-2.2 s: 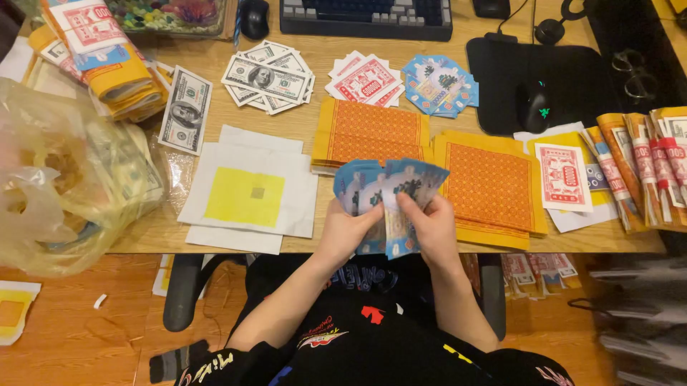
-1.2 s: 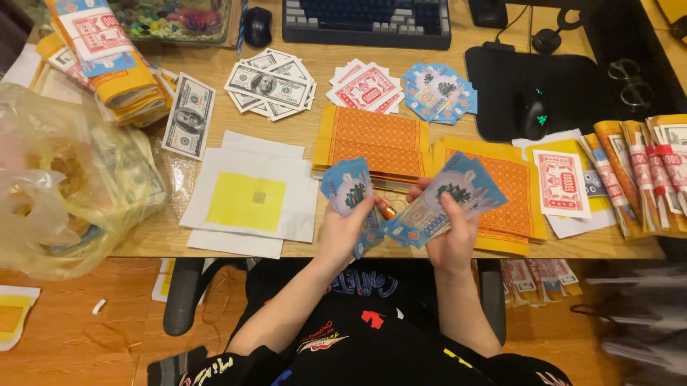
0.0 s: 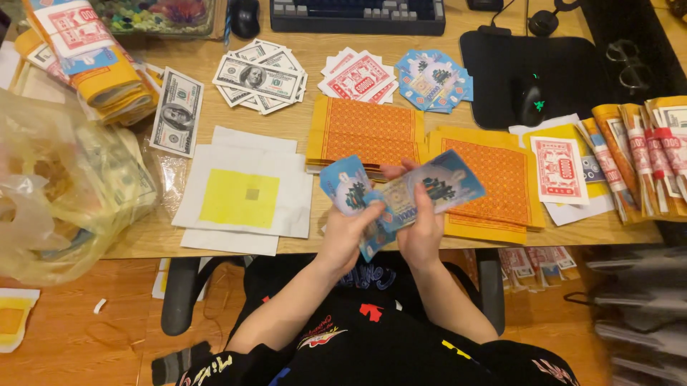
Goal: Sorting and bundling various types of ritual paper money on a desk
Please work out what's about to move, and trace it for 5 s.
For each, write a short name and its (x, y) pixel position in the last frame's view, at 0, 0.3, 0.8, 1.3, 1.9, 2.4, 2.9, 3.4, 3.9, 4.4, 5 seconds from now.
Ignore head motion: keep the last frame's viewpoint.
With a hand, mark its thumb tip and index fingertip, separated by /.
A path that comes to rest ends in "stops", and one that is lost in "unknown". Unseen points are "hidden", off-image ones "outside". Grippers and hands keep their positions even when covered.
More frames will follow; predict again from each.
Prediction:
stack of blue ritual banknotes: (352, 197) (306, 174) (319, 179) (336, 189) (349, 192) (359, 193) (350, 195) (355, 195) (366, 203) (372, 209) (365, 203)
small batch of blue ritual banknotes: (424, 194) (376, 180) (449, 81) (435, 79) stops
small batch of blue ritual banknotes: hidden hidden hidden hidden (419, 201) (410, 205) (401, 211) (420, 204) (444, 201) (445, 205) (441, 206)
left hand: (389, 205)/(373, 188) (348, 174)/(320, 169) (336, 171)/(329, 166) (356, 181)/(340, 169) (373, 194)/(362, 182) (388, 198)/(385, 191) (386, 202)/(376, 188) (389, 198)/(383, 191) (392, 203)/(391, 198) (389, 208)/(389, 196) (384, 208)/(378, 194)
right hand: (415, 188)/(406, 165) (414, 183)/(418, 172) (462, 96)/(472, 95) (384, 179)/(380, 149) (415, 199)/(418, 184) (407, 193)/(412, 183) (393, 216)/(399, 195) (411, 192)/(418, 182) (437, 190)/(438, 177) (424, 201)/(423, 178) (399, 216)/(394, 187)

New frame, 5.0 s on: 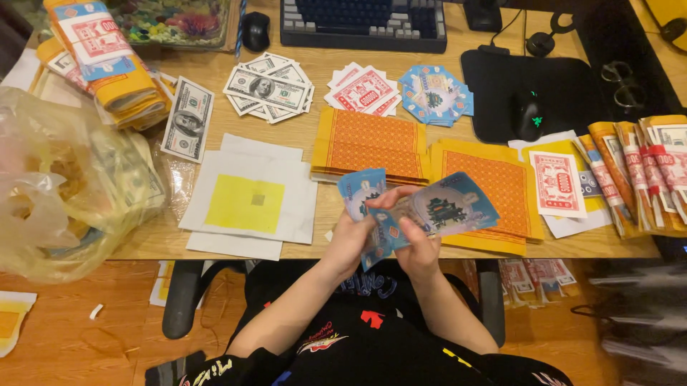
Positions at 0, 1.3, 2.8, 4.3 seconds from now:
stack of blue ritual banknotes: (368, 210) (326, 190) (353, 201) (355, 204)
small batch of blue ritual banknotes: (442, 211) (439, 135) (434, 94) (434, 94)
small batch of blue ritual banknotes: hidden hidden (396, 200) (413, 219)
left hand: (386, 215)/(381, 201) (342, 180)/(342, 170) (373, 195)/(374, 185) (390, 213)/(379, 200)
right hand: (402, 221)/(397, 193) (465, 135)/(470, 134) (393, 198)/(395, 186) (401, 220)/(411, 208)

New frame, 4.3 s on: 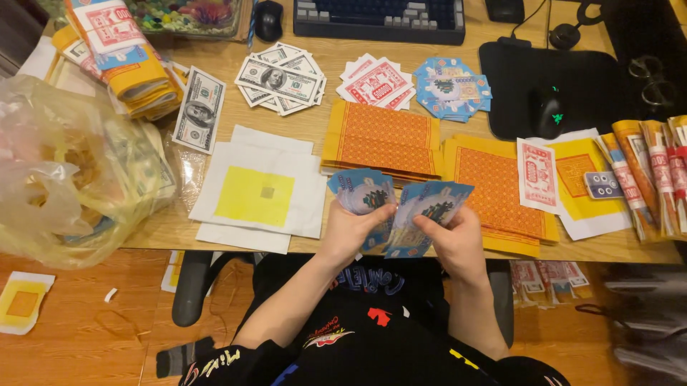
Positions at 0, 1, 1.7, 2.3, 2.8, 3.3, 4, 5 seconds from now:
stack of blue ritual banknotes: (365, 199) (368, 200) (380, 210) (325, 174) (342, 185) (355, 189) (360, 197) (371, 198)
small batch of blue ritual banknotes: (425, 218) (440, 212) (453, 204) (395, 174) (464, 78) (446, 86) stops
small batch of blue ritual banknotes: hidden hidden hidden hidden hidden hidden (462, 205) (428, 214)
left hand: (401, 210)/(390, 197) (393, 202)/(393, 196) (395, 213)/(393, 196) (358, 180)/(338, 169) (364, 179)/(354, 174) (376, 186)/(363, 177) (389, 196)/(387, 192) (401, 201)/(389, 195)
right hand: (412, 217)/(422, 205) (431, 200)/(436, 187) (427, 208)/(428, 182) (430, 183)/(433, 172) (479, 93)/(489, 94) (390, 174)/(388, 150) (446, 206)/(454, 192) (414, 209)/(424, 201)

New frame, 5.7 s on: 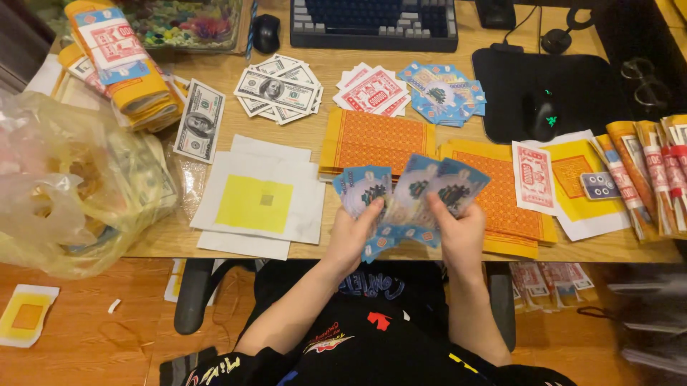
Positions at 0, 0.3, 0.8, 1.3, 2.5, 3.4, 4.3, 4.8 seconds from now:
stack of blue ritual banknotes: (366, 202) (365, 204) (363, 203) (363, 201) (383, 220) (385, 223) (334, 193) (350, 192)
small batch of blue ritual banknotes: (436, 199) (439, 207) (409, 213) (410, 216) (445, 211) (440, 223) (398, 178) (389, 209)
left hand: (384, 198)/(382, 192) (391, 205)/(385, 202) (395, 212)/(384, 199) (393, 200)/(388, 198) (398, 219)/(402, 208) (395, 219)/(396, 212) (368, 195)/(354, 186) (384, 206)/(373, 192)
right hand: (429, 197)/(435, 195) (424, 210)/(441, 195) (391, 212)/(399, 200) (391, 214)/(405, 198) (422, 225)/(414, 186) (405, 225)/(401, 196) (423, 164)/(429, 152) (402, 183)/(394, 172)

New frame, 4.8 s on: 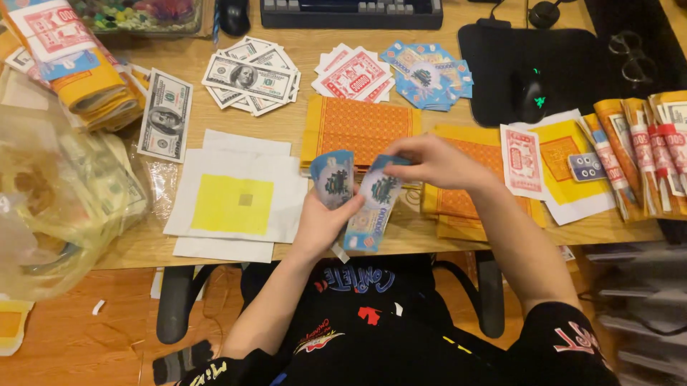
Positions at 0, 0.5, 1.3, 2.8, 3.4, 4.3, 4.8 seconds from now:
stack of blue ritual banknotes: (333, 187) (326, 175) (324, 176) (328, 183) (346, 192) stops
small batch of blue ritual banknotes: (424, 74) (418, 72) (435, 64) (442, 72) (433, 77) stops
small batch of blue ritual banknotes: (375, 204) (369, 188) (367, 187) hidden hidden hidden hidden
small batch of blue ritual banknotes: hidden hidden hidden hidden hidden (400, 220) (402, 202)
left hand: (369, 200)/(357, 185) (355, 187)/(353, 169) (352, 186)/(348, 169) (346, 181)/(341, 169) (369, 189)/(359, 177) (369, 195)/(358, 183) (381, 200)/(373, 185)
right hand: (388, 175)/(379, 164) (416, 76)/(434, 61) (445, 65)/(454, 69) (453, 56)/(457, 60) (353, 220)/(350, 175) (392, 217)/(397, 208) (386, 202)/(393, 189)

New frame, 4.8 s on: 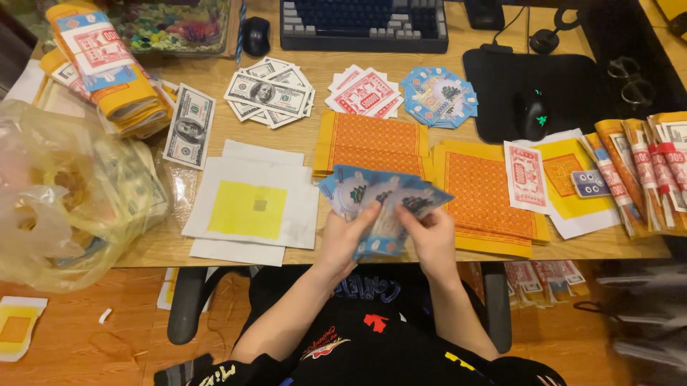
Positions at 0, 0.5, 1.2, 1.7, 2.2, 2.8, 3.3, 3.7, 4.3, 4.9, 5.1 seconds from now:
stack of blue ritual banknotes: (356, 202) (354, 209) (363, 209) (367, 206) (379, 210) (377, 214) (371, 213) (376, 214) (380, 217) (320, 186) (324, 188)
small batch of blue ritual banknotes: (408, 212) (413, 213) (397, 242) (411, 218) (448, 213) (444, 210) (457, 206) (461, 209) (457, 218) (409, 166) (479, 88)
left hand: (389, 207)/(381, 194) (388, 211)/(377, 199) (403, 222)/(391, 205) (393, 210)/(384, 198) (408, 232)/(397, 204) (409, 240)/(402, 207) (390, 224)/(392, 220) (399, 228)/(395, 223) (408, 228)/(401, 214) (345, 186)/(341, 182) (348, 186)/(344, 182)
right hand: (393, 211)/(400, 200) (402, 224)/(419, 195) (393, 217)/(400, 209) (402, 206)/(419, 191) (449, 202)/(443, 189) (453, 201)/(452, 171) (474, 206)/(466, 173) (478, 213)/(465, 171) (448, 218)/(446, 192) (437, 168)/(441, 163) (503, 110)/(506, 112)

